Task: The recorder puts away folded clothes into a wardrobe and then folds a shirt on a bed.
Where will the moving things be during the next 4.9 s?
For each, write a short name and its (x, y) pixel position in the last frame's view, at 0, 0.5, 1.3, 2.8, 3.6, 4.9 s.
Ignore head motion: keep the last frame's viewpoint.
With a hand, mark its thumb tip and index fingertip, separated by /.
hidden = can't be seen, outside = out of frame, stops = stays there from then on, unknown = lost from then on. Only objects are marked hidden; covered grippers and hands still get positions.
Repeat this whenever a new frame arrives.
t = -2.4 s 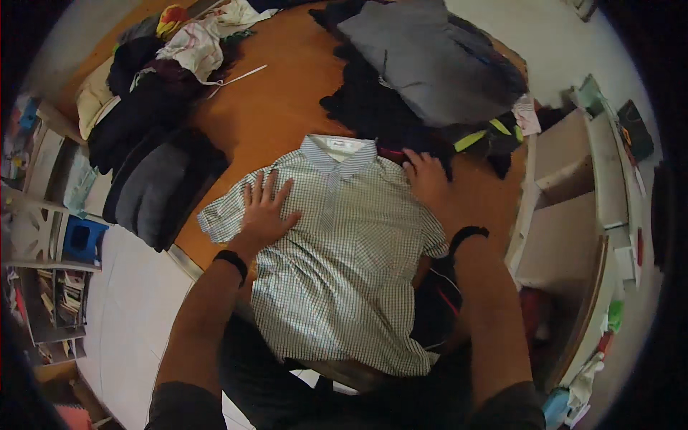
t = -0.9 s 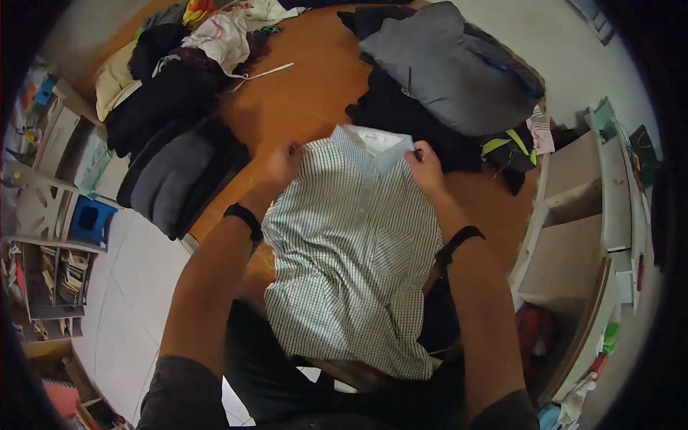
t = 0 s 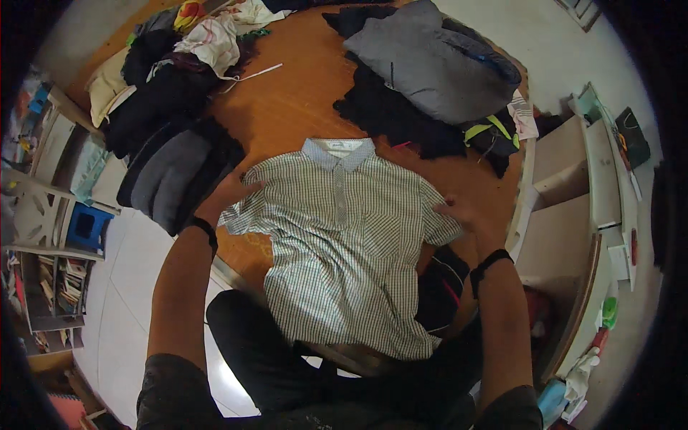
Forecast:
checkered polo shirt: (344, 245) (342, 250) (346, 270) (339, 227) (340, 224) (335, 220)
left hand: (260, 177)/(253, 169) (230, 189)/(221, 174) (276, 298)/(269, 289) (254, 201)/(246, 197) (255, 184)/(252, 185) (226, 212)/(218, 191)
right hand: (435, 206)/(441, 204) (463, 192)/(470, 191) (422, 330)/(427, 316) (432, 235)/(436, 223) (404, 193)/(418, 188) (461, 215)/(477, 199)

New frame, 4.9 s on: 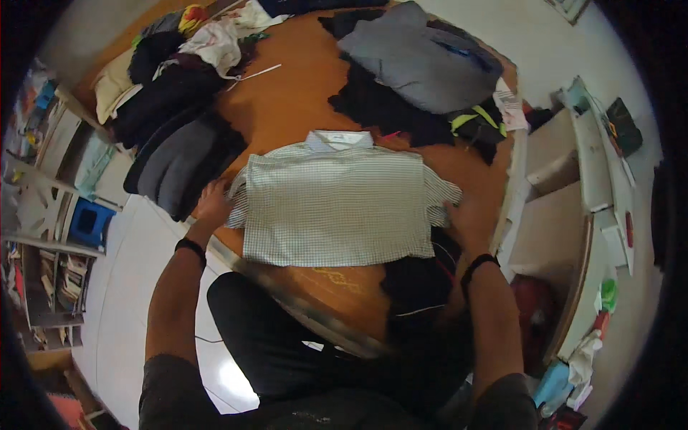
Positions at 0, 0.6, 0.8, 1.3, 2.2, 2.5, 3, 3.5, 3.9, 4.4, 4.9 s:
checkered polo shirt: (335, 204) (349, 197) (357, 193) (360, 207) (341, 205) (339, 204) (341, 199) (345, 195) (344, 192) (339, 191) (344, 189)
left hand: (233, 199)/(226, 178) (402, 204)/(410, 181) (412, 196)/(413, 178) (371, 186)/(355, 161) (390, 245)/(397, 225) (401, 216)/(403, 193) (424, 187)/(414, 179) (423, 176)/(413, 177) (415, 170)/(411, 168) (410, 170)/(416, 163) (416, 169)/(420, 160)
right hand: (454, 201)/(469, 186) (451, 194)/(468, 184) (428, 197)/(438, 185) (376, 232)/(376, 216) (414, 234)/(408, 217) (415, 233)/(412, 217) (422, 241)/(423, 236) (423, 245)/(427, 237) (422, 242)/(426, 237) (427, 228)/(432, 220) (426, 239)/(433, 221)

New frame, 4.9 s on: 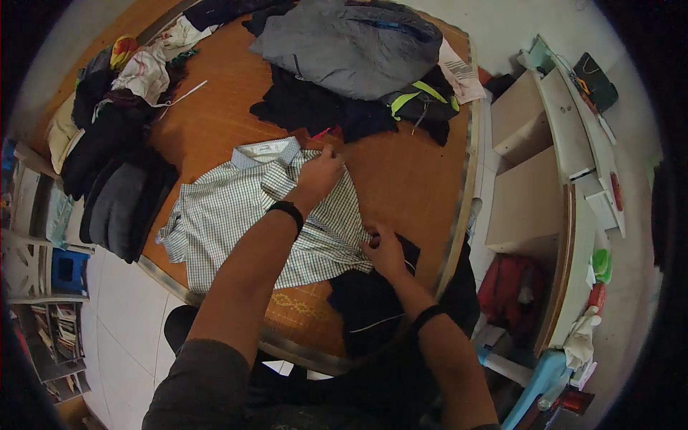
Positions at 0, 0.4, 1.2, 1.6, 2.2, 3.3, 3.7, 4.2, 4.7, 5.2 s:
checkered polo shirt: (260, 210) (262, 207) (266, 245) (257, 248) (275, 224) (230, 240) (226, 238) (233, 238) (252, 234) (256, 231)
left hand: (339, 169)/(342, 157) (334, 148)/(330, 146) (273, 233)/(291, 225) (254, 238)/(264, 228) (327, 146)/(330, 128) (182, 213)/(175, 193) (238, 271)/(238, 244) (158, 241)/(152, 231) (216, 249)/(211, 232) (210, 276)/(207, 252)
right hand: (364, 246)/(368, 225) (361, 245)/(369, 225) (347, 283)/(348, 266) (348, 290)/(350, 278) (367, 244)/(370, 240) (250, 255)/(252, 244) (281, 257)/(295, 241) (302, 274)/(311, 249) (301, 270)/(314, 248) (302, 272)/(318, 246)

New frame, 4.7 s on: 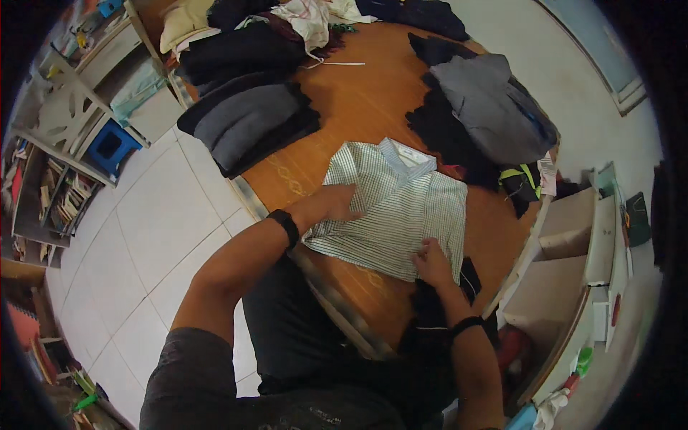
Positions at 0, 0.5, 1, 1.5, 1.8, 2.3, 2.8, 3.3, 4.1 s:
checkered polo shirt: (389, 211) (390, 209) (391, 210) (389, 215) (392, 213) (385, 213) (381, 205) (397, 210) (405, 205)
left hand: (357, 207)/(353, 192) (326, 227)/(333, 205) (355, 211)/(355, 197) (360, 195)/(359, 194) (338, 236)/(329, 237) (305, 244)/(289, 241) (316, 204)/(311, 193) (342, 192)/(342, 170) (444, 185)/(444, 167)
right hand: (410, 256)/(425, 244) (408, 259)/(425, 244) (402, 256)/(406, 252) (421, 253)/(417, 247) (427, 238)/(421, 231) (388, 149)/(381, 146) (410, 210)/(418, 195) (453, 249)/(462, 244) (449, 256)/(453, 245)

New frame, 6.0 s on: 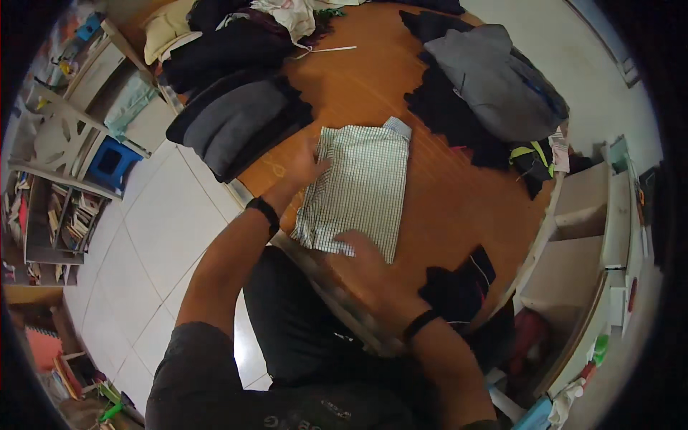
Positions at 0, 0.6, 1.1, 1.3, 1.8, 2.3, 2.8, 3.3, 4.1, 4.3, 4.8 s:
checkered polo shirt: (357, 191) (373, 198) (385, 203) (425, 219) (425, 221) (416, 219) (408, 217) stops
left hand: (330, 162)/(319, 144) (325, 211)/(324, 173) (342, 213)/(335, 188) (389, 239)/(374, 237) (406, 244)/(403, 211) (404, 246)/(394, 212) (403, 247)/(390, 214) (401, 248)/(384, 216) (410, 248)/(396, 214) (405, 247)/(390, 214) unknown
right hand: (340, 256)/(339, 240) (397, 259)/(404, 249) (405, 265)/(413, 252) (447, 257)/(453, 251) (440, 253)/(446, 246) (435, 254)/(438, 246) (432, 259)/(433, 254) (431, 257)/(431, 252) (439, 257)/(440, 252) stops

